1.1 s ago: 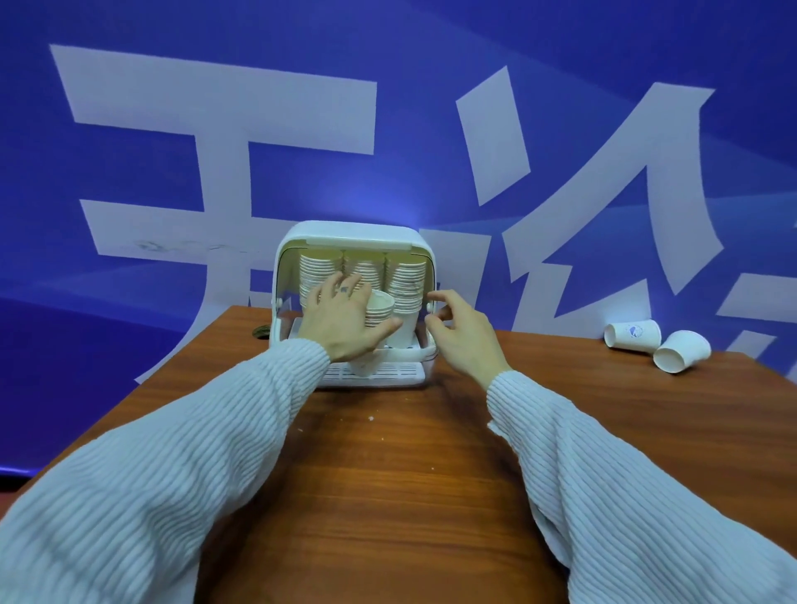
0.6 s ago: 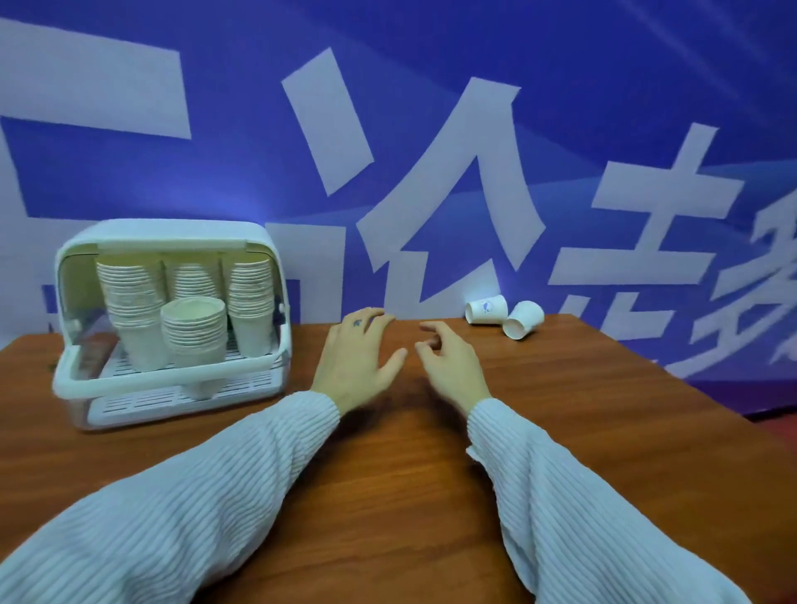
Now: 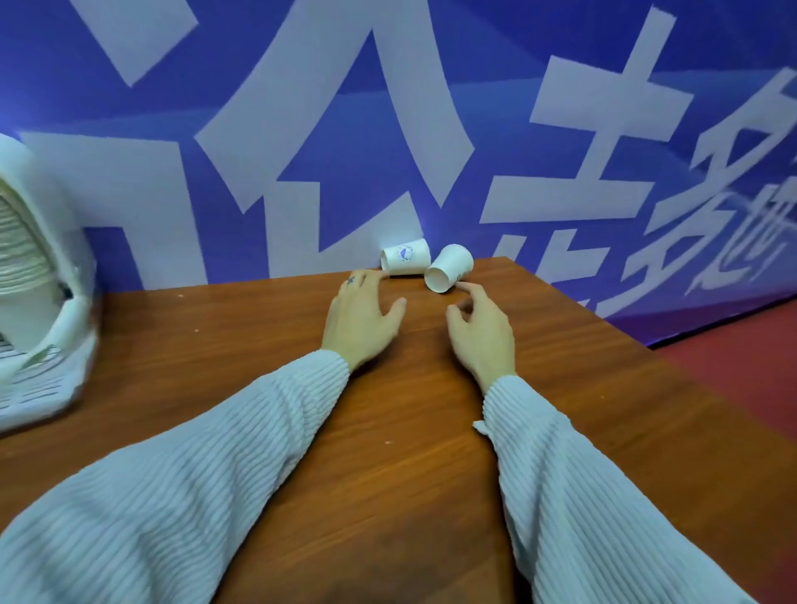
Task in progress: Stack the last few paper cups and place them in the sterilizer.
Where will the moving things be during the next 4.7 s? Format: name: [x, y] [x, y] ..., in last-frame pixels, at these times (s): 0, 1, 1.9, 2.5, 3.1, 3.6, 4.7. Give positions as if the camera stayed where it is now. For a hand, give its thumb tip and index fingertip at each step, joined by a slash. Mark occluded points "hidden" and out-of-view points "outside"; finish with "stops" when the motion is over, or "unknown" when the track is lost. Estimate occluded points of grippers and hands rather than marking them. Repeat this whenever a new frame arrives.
white paper cup with blue logo: [406, 258] [394, 268] outside outside outside outside outside
white paper cup: [448, 268] [447, 280] [32, 241] outside outside hidden hidden
left hand: [402, 296]/[386, 271] [394, 291]/[383, 260] outside outside outside outside outside
right hand: [455, 303]/[458, 281] [470, 274]/[464, 268] [82, 227]/[72, 222] outside outside outside outside

